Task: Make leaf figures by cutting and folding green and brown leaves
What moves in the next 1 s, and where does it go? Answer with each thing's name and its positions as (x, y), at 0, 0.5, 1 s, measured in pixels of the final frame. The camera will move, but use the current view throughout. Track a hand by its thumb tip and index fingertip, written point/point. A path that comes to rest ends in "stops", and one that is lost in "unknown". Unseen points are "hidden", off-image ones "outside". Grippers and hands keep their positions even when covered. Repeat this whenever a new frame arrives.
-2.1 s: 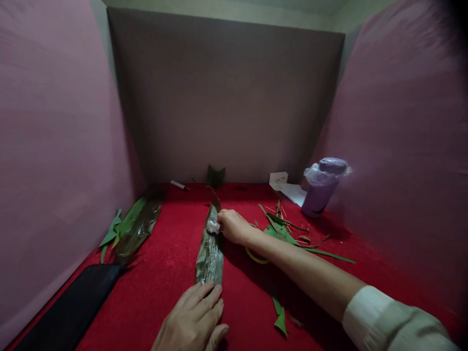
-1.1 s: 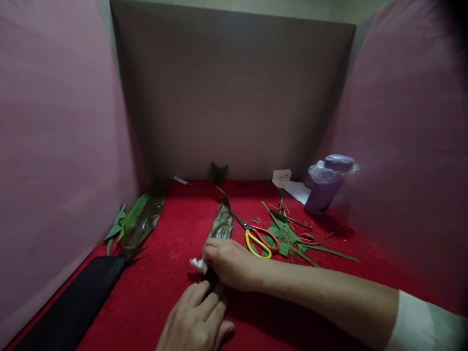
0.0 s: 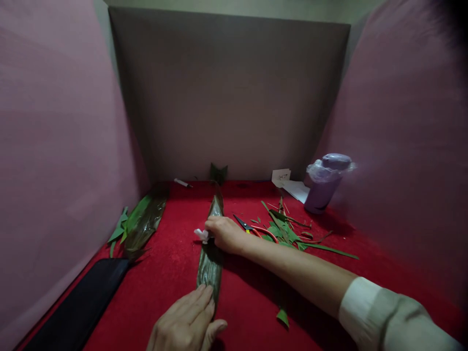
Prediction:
long brown-green leaf: (211, 257) (213, 241) (209, 265)
white tissue: (202, 235) (196, 286) (211, 246)
right hand: (213, 234)/(210, 237) (205, 280)/(195, 282) (213, 238)/(205, 237)

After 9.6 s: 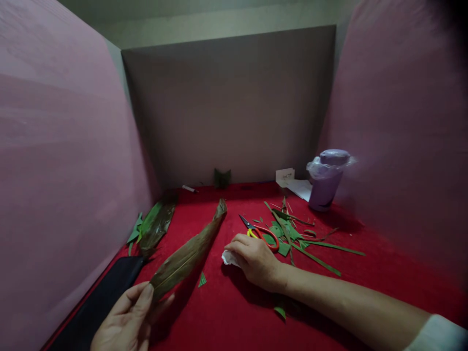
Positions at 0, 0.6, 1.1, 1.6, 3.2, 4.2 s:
long brown-green leaf: (187, 257) (198, 237) (208, 240) (220, 241) stops
white tissue: (229, 257) (255, 261) (280, 264) (259, 259) (242, 248) (242, 251)
left hand: (155, 286)/(152, 283) (166, 255)/(162, 250) (167, 289)/(174, 272) unknown
right hand: (234, 254)/(226, 252) (196, 296)/(199, 296) (288, 257)/(272, 257) (266, 250)/(256, 250) (255, 250)/(253, 252) (258, 253)/(253, 253)

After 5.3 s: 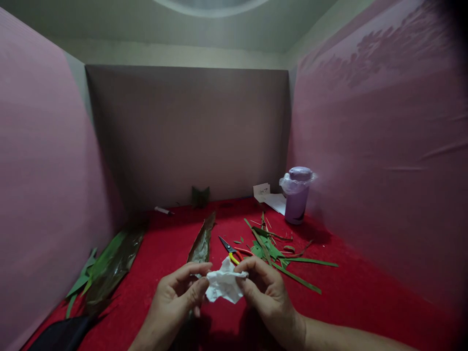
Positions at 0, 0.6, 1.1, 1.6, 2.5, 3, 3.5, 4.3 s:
white tissue: (224, 283) (176, 247) (165, 263) (164, 262) stops
red and yellow scissors: (234, 255) (234, 255) (244, 251) (267, 315) (307, 255) (319, 268) hidden hidden
pile of green leaf scraps: (266, 250) (266, 250) (266, 250) (266, 250) (273, 248) (263, 269) (261, 268) (260, 263)
left hand: (211, 281)/(214, 270) (164, 247)/(164, 247) (169, 257)/(168, 256) (182, 262)/(185, 267) (191, 265)/(192, 271) (194, 268)/(193, 272) unknown
right hand: (239, 277)/(238, 280) (249, 240)/(245, 246) (252, 253)/(249, 244) (288, 325)/(277, 327) (320, 263)/(308, 256) (337, 274)/(321, 264) (303, 229)/(299, 231) (259, 223)/(259, 227)

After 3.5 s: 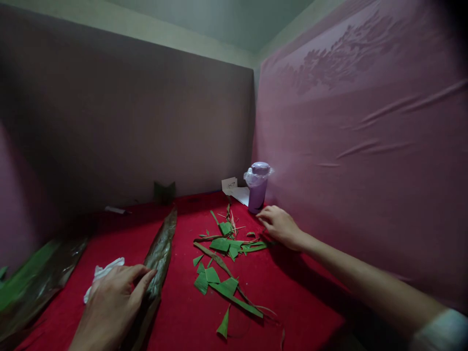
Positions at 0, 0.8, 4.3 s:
pile of green leaf scraps: (223, 258) (222, 254) (220, 278)
right hand: (260, 219)/(257, 221) (222, 217)/(222, 221) (252, 238)/(254, 235)

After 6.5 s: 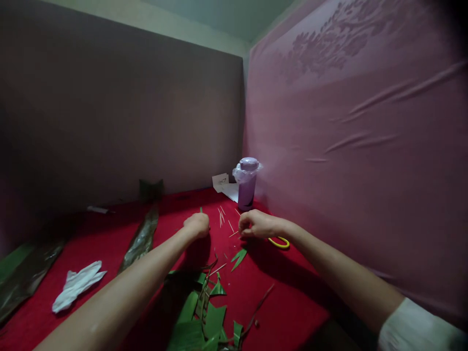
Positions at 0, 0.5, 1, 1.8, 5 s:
pile of green leaf scraps: (203, 314) (203, 314) (210, 329) (216, 324) hidden
left hand: (210, 229)/(207, 223) (190, 268)/(187, 270) (215, 282)/(215, 280) outside/(223, 302) (160, 322)/(174, 308)
right hand: (243, 232)/(241, 231) (255, 250)/(248, 253) (230, 280)/(223, 275) (223, 280)/(221, 278) (233, 289)/(237, 298)

